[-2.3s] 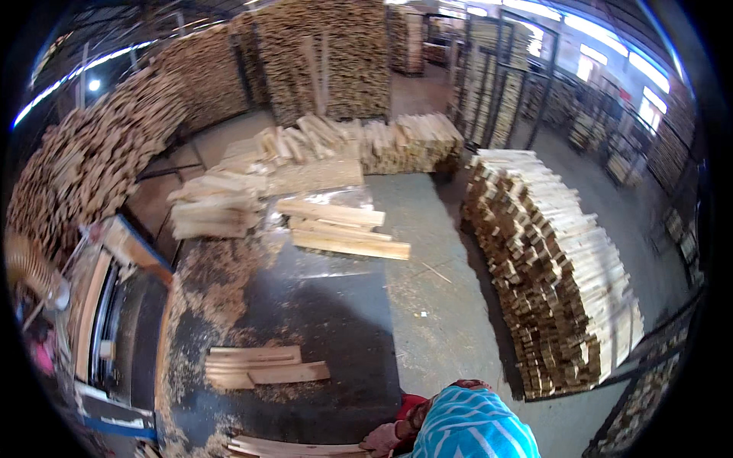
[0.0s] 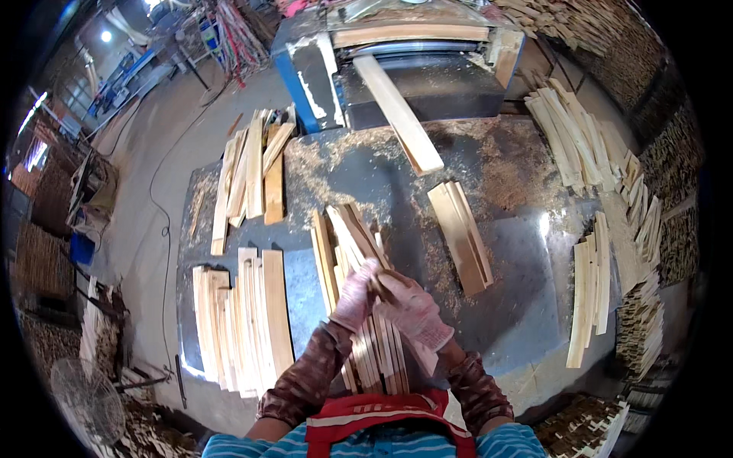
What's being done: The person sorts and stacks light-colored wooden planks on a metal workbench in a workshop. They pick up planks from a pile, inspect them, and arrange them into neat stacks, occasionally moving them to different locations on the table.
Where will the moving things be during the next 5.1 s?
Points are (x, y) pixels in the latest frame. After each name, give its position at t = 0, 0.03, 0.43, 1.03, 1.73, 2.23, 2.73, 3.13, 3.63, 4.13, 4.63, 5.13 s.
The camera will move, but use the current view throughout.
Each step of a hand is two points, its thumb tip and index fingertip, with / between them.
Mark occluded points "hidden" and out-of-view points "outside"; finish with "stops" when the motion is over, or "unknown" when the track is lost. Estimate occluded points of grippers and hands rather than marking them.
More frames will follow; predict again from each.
long plank with a deep split: (380, 286) (376, 291) (351, 318) (445, 280) (518, 291) (577, 331) stops
short tan plank: hidden hidden (334, 280) (366, 255) hidden hidden hidden hidden hidden hidden hidden hidden
smooth pale plank: (400, 114) (400, 114) (400, 114) (400, 114) (400, 114) (400, 114) (399, 154) (340, 208) (279, 317) (267, 334) (281, 313) (312, 320)
short light wooden plank: (457, 240) (457, 240) (457, 240) (457, 240) (457, 240) (457, 240) (457, 226) (438, 286) (412, 291) (374, 307) (390, 296) (403, 327)
left hand: (379, 260)/(384, 253) (364, 258)/(379, 254) (303, 265)/(352, 249) (342, 263)/(379, 261) (445, 308)/(445, 286) (385, 214)/(374, 200) (402, 188)/(402, 189) (342, 211)/(350, 209) (292, 366)/(274, 351) (259, 310)/(250, 294) (306, 354)/(284, 344) (321, 354)/(305, 353)
right hand: (389, 294)/(391, 274) (387, 299)/(387, 278) (389, 330)/(405, 286) (447, 298)/(449, 278) (518, 296)/(514, 290) (557, 290)/(565, 279) (463, 258)/(477, 233) (457, 283)/(425, 283) (433, 288)/(396, 291) (380, 311)/(381, 293) (396, 313)/(407, 288) (408, 339)/(411, 318)

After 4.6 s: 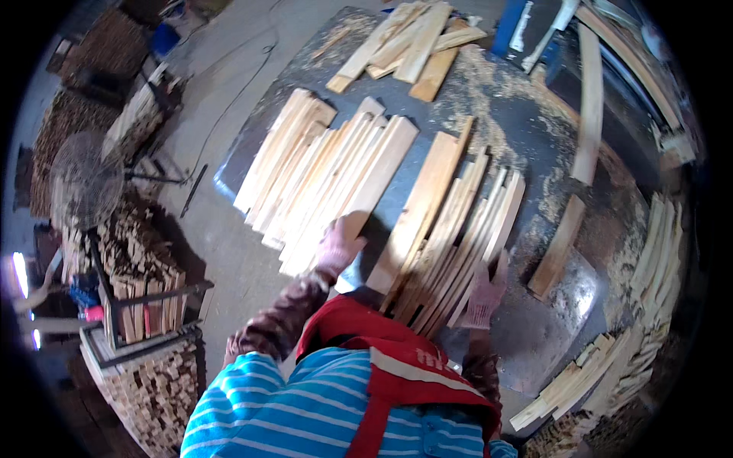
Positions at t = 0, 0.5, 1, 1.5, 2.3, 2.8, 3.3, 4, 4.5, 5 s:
smooth pale plank: (372, 187) (387, 212) (379, 162) (363, 137) (377, 155) (392, 142) (397, 175) (399, 180) (406, 202) (448, 195)
short light wooden plank: (490, 246) (464, 278) (467, 276) (467, 276) (467, 276) (467, 276) (467, 276) (467, 276) (478, 277) (501, 247)
left hand: (364, 242)/(346, 218) (370, 249)/(353, 238) (379, 167)/(387, 171) (376, 144)/(380, 135) (354, 181)/(353, 150) (382, 180)/(360, 157) (393, 190)/(388, 192) (391, 190)/(392, 193) (395, 206)/(399, 210) (445, 219)/(441, 191)
right hand: (481, 264)/(501, 249) (457, 292)/(469, 274) (462, 288)/(471, 271) (459, 286)/(472, 273) (448, 287)/(471, 281) (451, 288)/(475, 280) (448, 287)/(472, 278) (448, 288)/(471, 279) (473, 285)/(476, 274) (487, 251)/(482, 235)

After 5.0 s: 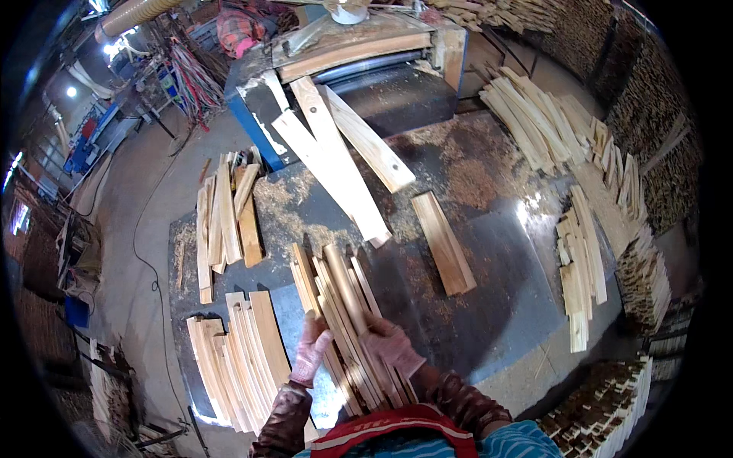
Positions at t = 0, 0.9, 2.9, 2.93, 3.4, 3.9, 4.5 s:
smooth pale plank: (312, 321) (281, 343) hidden hidden hidden hidden hidden
long pale plank with faint grain: (324, 175) (324, 175) (321, 197) (327, 198) (335, 271) (327, 301) (315, 320)
wide pale plank with dark knots: (369, 139) (360, 208) (276, 341) stops
short plank with brown grain: (441, 244) (441, 244) (441, 244) (441, 244) (441, 244) (432, 256) (402, 308)
left hand: (328, 334)/(315, 315) (258, 319)/(286, 317) (275, 375)/(258, 361) (272, 366)/(255, 354) (331, 295)/(333, 283) (333, 335)/(331, 322) (326, 339)/(327, 327)
right hand: (367, 328)/(362, 317) (395, 282)/(397, 276) (345, 247)/(348, 234) (346, 246)/(347, 236) (381, 293)/(375, 288) (438, 299)/(455, 272) (419, 328)/(401, 329)

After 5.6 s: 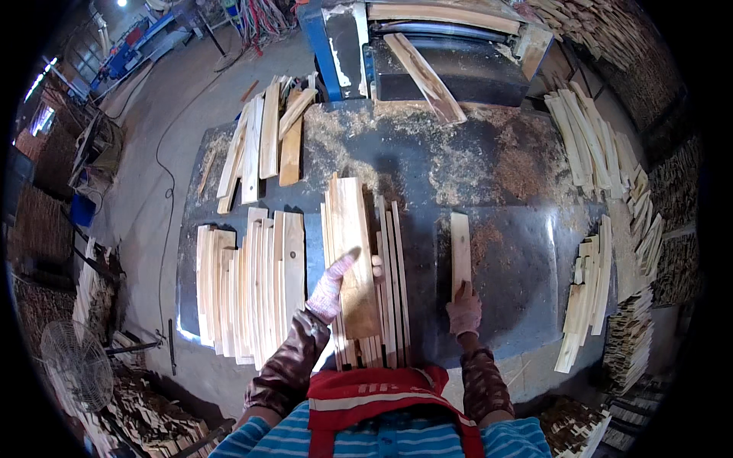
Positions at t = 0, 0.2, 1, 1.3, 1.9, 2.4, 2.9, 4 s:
short plank with brown grain: (355, 258) (346, 259) (335, 273) hidden hidden hidden hidden hidden
short plank with a round knot: (460, 259) (450, 265) (405, 238) (357, 217) (322, 289) hidden hidden hidden
long plank with a dark bark streak: (426, 78) (426, 78) (426, 78) (426, 78) (430, 148) (498, 198) (630, 224) hidden
plain cream plank: hidden hidden hidden (412, 45) (412, 45) (412, 45) (412, 45) (397, 94)
left hand: (351, 252)/(371, 251) (323, 244)/(362, 252) (322, 278)/(315, 269) (356, 230)/(359, 229) (321, 289)/(321, 288) (317, 273)/(312, 263) (325, 272)/(326, 268) (330, 282)/(328, 279)
right hand: (448, 296)/(461, 283) (457, 292)/(450, 287) (424, 285)/(407, 267) (399, 227)/(402, 217) (428, 201)/(425, 196) (473, 251)/(467, 245) (615, 245)/(614, 249) (406, 143)/(407, 123)

